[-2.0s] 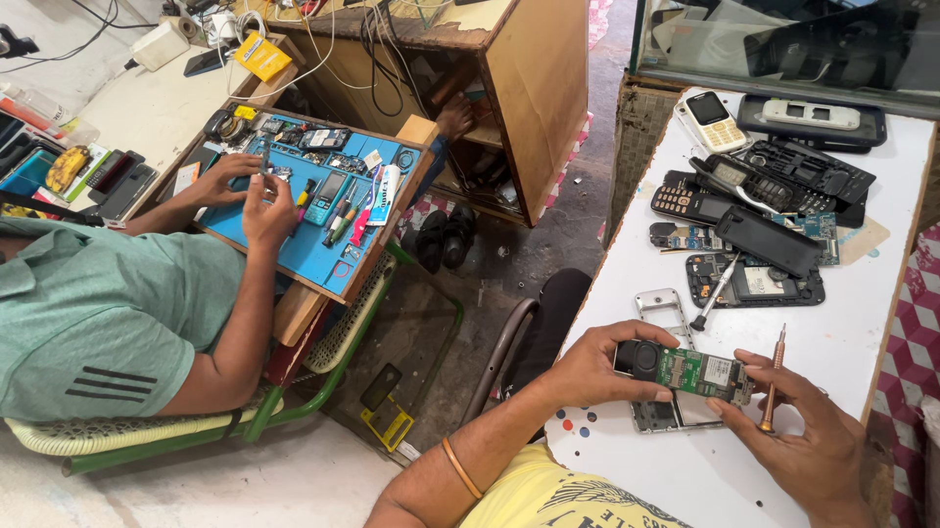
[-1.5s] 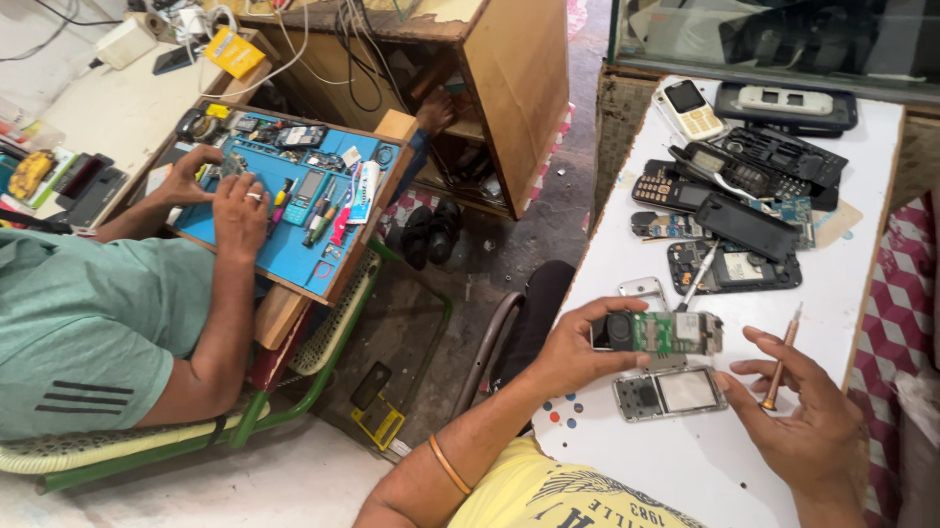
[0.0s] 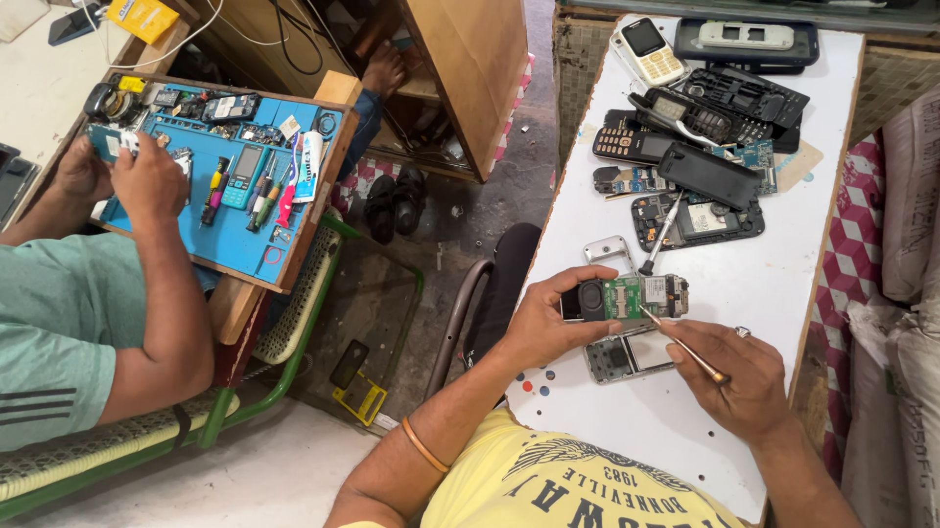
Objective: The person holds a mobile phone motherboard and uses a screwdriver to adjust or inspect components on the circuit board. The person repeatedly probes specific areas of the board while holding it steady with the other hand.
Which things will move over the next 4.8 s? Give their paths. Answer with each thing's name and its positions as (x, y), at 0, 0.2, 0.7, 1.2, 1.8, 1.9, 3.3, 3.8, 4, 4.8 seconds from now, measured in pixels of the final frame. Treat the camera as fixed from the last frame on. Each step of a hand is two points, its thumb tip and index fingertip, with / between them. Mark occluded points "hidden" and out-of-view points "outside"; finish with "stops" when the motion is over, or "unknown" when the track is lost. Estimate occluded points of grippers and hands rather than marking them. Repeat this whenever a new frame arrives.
green phone motherboard: (624, 298) (625, 300) (632, 308) (626, 301) (631, 312) (633, 316) (629, 307) stops
copper-handled precision screwdriver: (684, 346) (684, 347) (682, 344) (675, 349) (681, 351) (678, 349) (657, 356) stops
left hand: (616, 332)/(616, 280) (615, 333)/(617, 281) (621, 345)/(625, 294) (618, 333)/(620, 283) (621, 346)/(627, 295) (622, 351)/(630, 297) (621, 340)/(625, 288) (621, 332)/(621, 279) (619, 342)/(623, 281) (615, 345)/(620, 288)
right hand: (669, 347)/(668, 326) (668, 348)/(665, 326) (668, 349)/(667, 320) (663, 357)/(659, 327) (669, 356)/(666, 330) (668, 355)/(664, 330) (650, 361)/(643, 331) stops

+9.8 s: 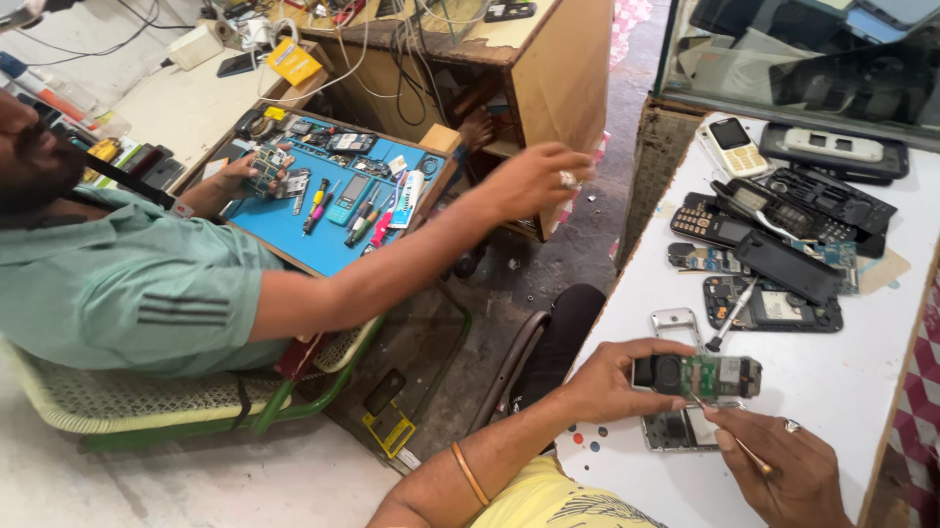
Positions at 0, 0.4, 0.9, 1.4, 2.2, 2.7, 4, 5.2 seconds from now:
green phone motherboard: (696, 375) (695, 375) (680, 372) (674, 370) (681, 367) (678, 366) (680, 363) (680, 372)
copper-handled precision screwdriver: (731, 434) (798, 413) (743, 436) (737, 438) (739, 440) (738, 440) (761, 424) (763, 424)
left hand: (677, 408)/(691, 357) (665, 393)/(675, 324) (661, 370)/(662, 309) (656, 362)/(647, 300) (653, 355)/(649, 298) (651, 353)/(649, 297) (655, 368)/(648, 302) (652, 366)/(644, 315)
right hand: (721, 436)/(715, 410) (777, 405)/(784, 386) (715, 432)/(720, 414) (701, 442)/(712, 418) (707, 440)/(716, 423) (705, 440)/(715, 423) (735, 417)/(744, 402) (720, 440)/(745, 400)

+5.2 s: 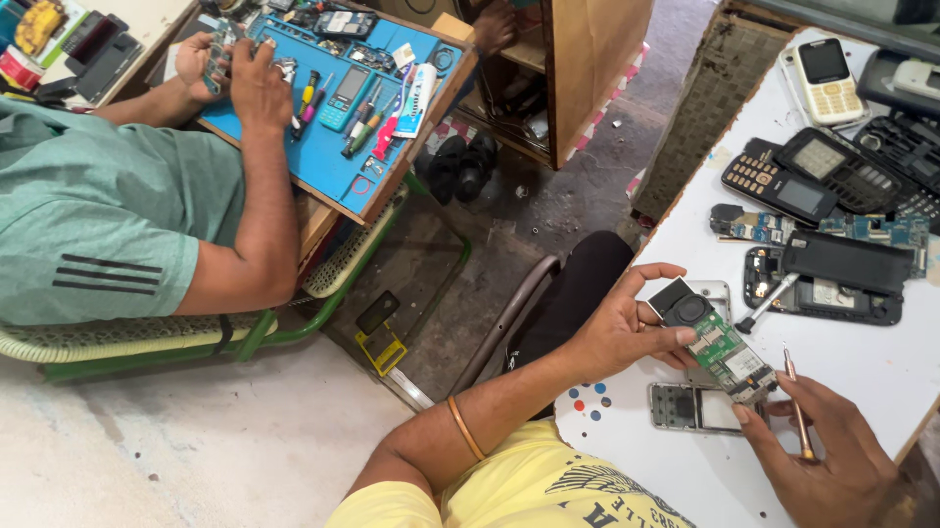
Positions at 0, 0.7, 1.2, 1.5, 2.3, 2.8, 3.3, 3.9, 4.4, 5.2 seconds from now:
green phone motherboard: (712, 342) (715, 338) (718, 338) (718, 339) (719, 339) (719, 342) (732, 339) (737, 344) (735, 343) (727, 352)
copper-handled precision screwdriver: (797, 406) (802, 401) (795, 384) (794, 380) (795, 380) (800, 380) (816, 376) (825, 377) (822, 375) (824, 385)
left hand: (683, 335)/(680, 275) (669, 301)/(682, 274) (669, 302)/(681, 273) (670, 304)/(680, 273) (674, 307)/(690, 270) (673, 307)/(694, 285) (678, 317)/(690, 292) (691, 353)/(700, 300) (693, 361)/(699, 306) (688, 359)/(695, 309)
right hand: (743, 416)/(781, 378) (744, 411)/(783, 373) (754, 409)/(786, 369) (755, 410)/(789, 368) (754, 411)/(791, 365) (755, 413)/(789, 367) (787, 396)/(824, 360) (799, 400)/(834, 363) (798, 395)/(832, 361) (788, 404)/(823, 373)

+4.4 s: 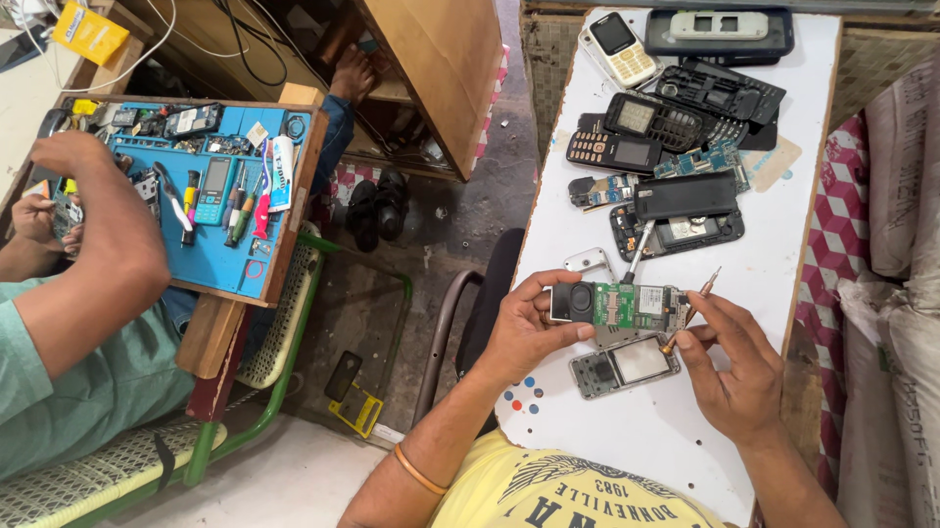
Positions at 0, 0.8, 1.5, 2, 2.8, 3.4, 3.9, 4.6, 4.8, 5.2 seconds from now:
green phone motherboard: (617, 305) (613, 315) (618, 318) (620, 314) (607, 304) (605, 297) (597, 285) (596, 289) stops
copper-handled precision screwdriver: (690, 309) (693, 318) (684, 311) (688, 307) (702, 322) (701, 323) (702, 322) (704, 326) (700, 330) (692, 337)
left hand: (589, 332)/(581, 281) (585, 332)/(579, 284) (576, 314)/(579, 267) (574, 310)/(581, 267) (565, 301)/(566, 262) (568, 304)/(579, 276) (565, 303)/(567, 280) (568, 304)/(564, 281) (566, 302)/(564, 278) (562, 298)/(555, 253)
right hand: (678, 334)/(693, 295) (671, 346)/(690, 308) (651, 358)/(675, 306) (655, 356)/(679, 303) (694, 330)/(699, 304) (698, 330)/(696, 308) (699, 334)/(694, 312) (705, 332)/(693, 315) (699, 337)/(689, 314) (687, 347)/(691, 321)

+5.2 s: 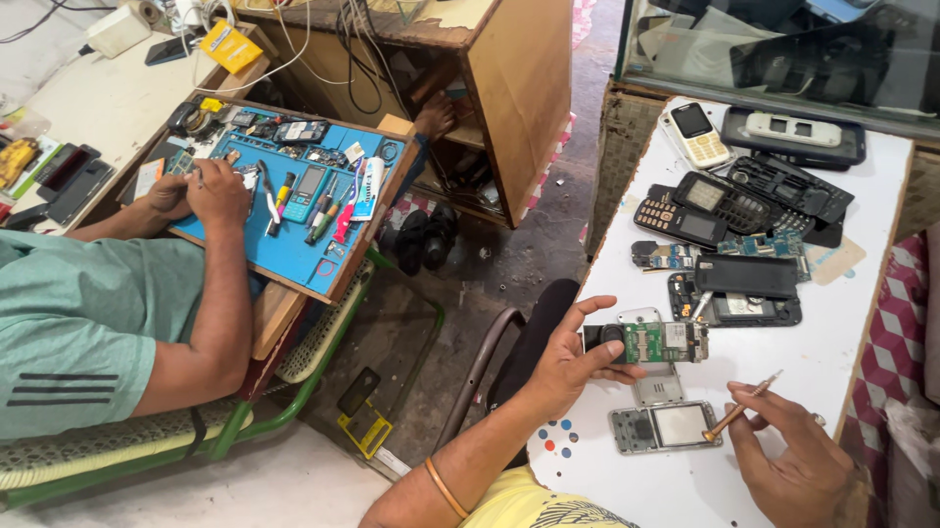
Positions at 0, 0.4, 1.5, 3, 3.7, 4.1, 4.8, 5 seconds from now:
green phone motherboard: (645, 343) (644, 340) (653, 348) (652, 346) (653, 347) (653, 349) (658, 356) (661, 360)
copper-handled precision screwdriver: (742, 406) (760, 418) (753, 416) (754, 418) (743, 417) (741, 418) (706, 420) (700, 416)
left hand: (616, 345)/(612, 303) (618, 348)/(620, 316) (619, 346)/(631, 323) (619, 348)/(634, 324) (635, 379)/(637, 329) (634, 379)/(638, 328) (640, 387)/(645, 334) (642, 391)/(648, 339)
right hand: (735, 416)/(744, 390) (742, 415)/(739, 400) (747, 419)/(739, 393) (746, 415)/(739, 393) (735, 415)/(729, 392) (733, 415)/(728, 392) (695, 427)/(696, 397) (691, 423)/(690, 395)

